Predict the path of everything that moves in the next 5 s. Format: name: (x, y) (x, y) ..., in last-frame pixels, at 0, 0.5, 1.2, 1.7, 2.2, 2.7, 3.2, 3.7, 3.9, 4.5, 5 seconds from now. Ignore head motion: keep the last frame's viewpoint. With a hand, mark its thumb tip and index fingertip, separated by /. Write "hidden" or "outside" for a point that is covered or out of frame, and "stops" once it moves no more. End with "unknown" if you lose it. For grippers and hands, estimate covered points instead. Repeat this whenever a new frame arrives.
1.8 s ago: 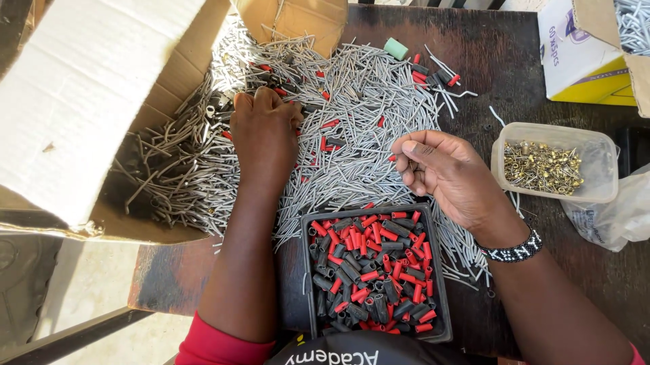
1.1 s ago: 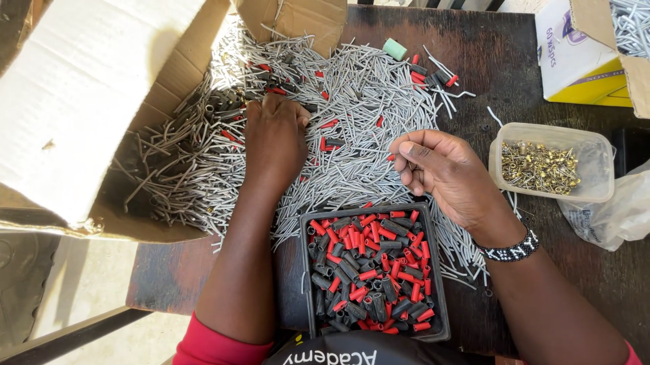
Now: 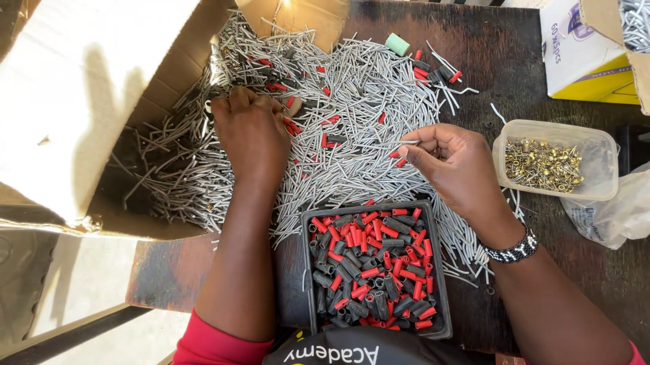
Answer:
left hand: (278, 119)/(277, 113) (303, 123)/(303, 121) (391, 146)/(385, 145) (278, 108)/(279, 110) (258, 119)/(259, 117) (360, 136)/(361, 127) (322, 116)/(326, 112) (318, 109)/(320, 106) (314, 105)/(321, 101) (317, 103)/(326, 98) (319, 99)/(325, 97)
right hand: (400, 148)/(403, 139) (408, 141)/(408, 136) (400, 155)/(390, 147) (405, 158)/(395, 147) (403, 160)/(395, 151) (403, 147)/(391, 146) (406, 145)/(393, 148) (404, 147)/(395, 151) stops

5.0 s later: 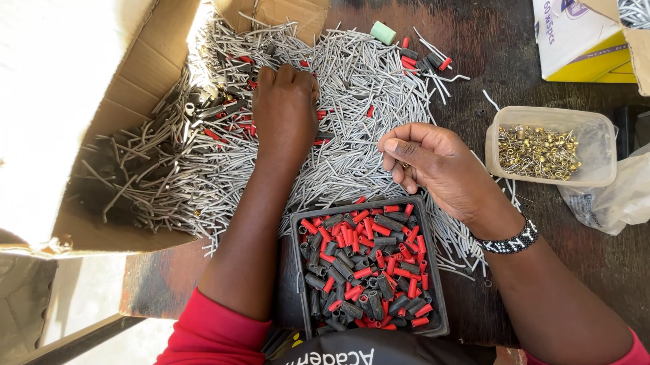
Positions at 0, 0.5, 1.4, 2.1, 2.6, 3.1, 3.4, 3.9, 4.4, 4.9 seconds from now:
left hand: (304, 94)/(310, 92) (330, 94)/(334, 99) (301, 106)/(309, 102) (316, 120)/(317, 121) (300, 124)/(312, 130) (306, 115)/(312, 115) (304, 117)/(312, 121) (291, 119)/(301, 114) (306, 117)/(312, 122) (306, 113)/(305, 107)

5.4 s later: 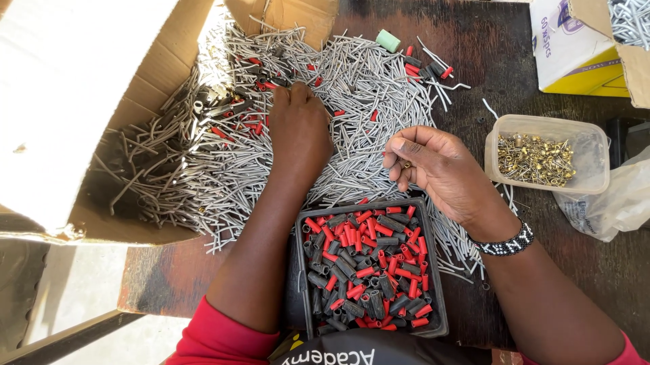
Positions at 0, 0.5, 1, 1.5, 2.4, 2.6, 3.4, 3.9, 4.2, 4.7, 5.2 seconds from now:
bunch of small brass pins: (405, 163) (405, 160) (412, 160) (413, 159) (569, 116) hidden hidden hidden hidden hidden hidden
left hand: (321, 118)/(319, 118) (392, 137)/(393, 139) (305, 99)/(309, 84) (323, 101)/(329, 100) (345, 150)/(320, 134) (337, 146)/(322, 138) (336, 127)/(337, 132) (347, 135)/(352, 139) (327, 130)/(333, 131) (380, 141)/(380, 143) (374, 163)/(378, 132)
right hand: (395, 142)/(387, 147) (414, 120)/(384, 144) (404, 139)/(395, 146) (404, 139)/(397, 145) (571, 86)/(558, 86) (574, 92)/(551, 99) (393, 159)/(377, 142) (406, 147)/(395, 125) (395, 164)/(374, 158) (395, 151)/(395, 141) (434, 121)/(432, 125)

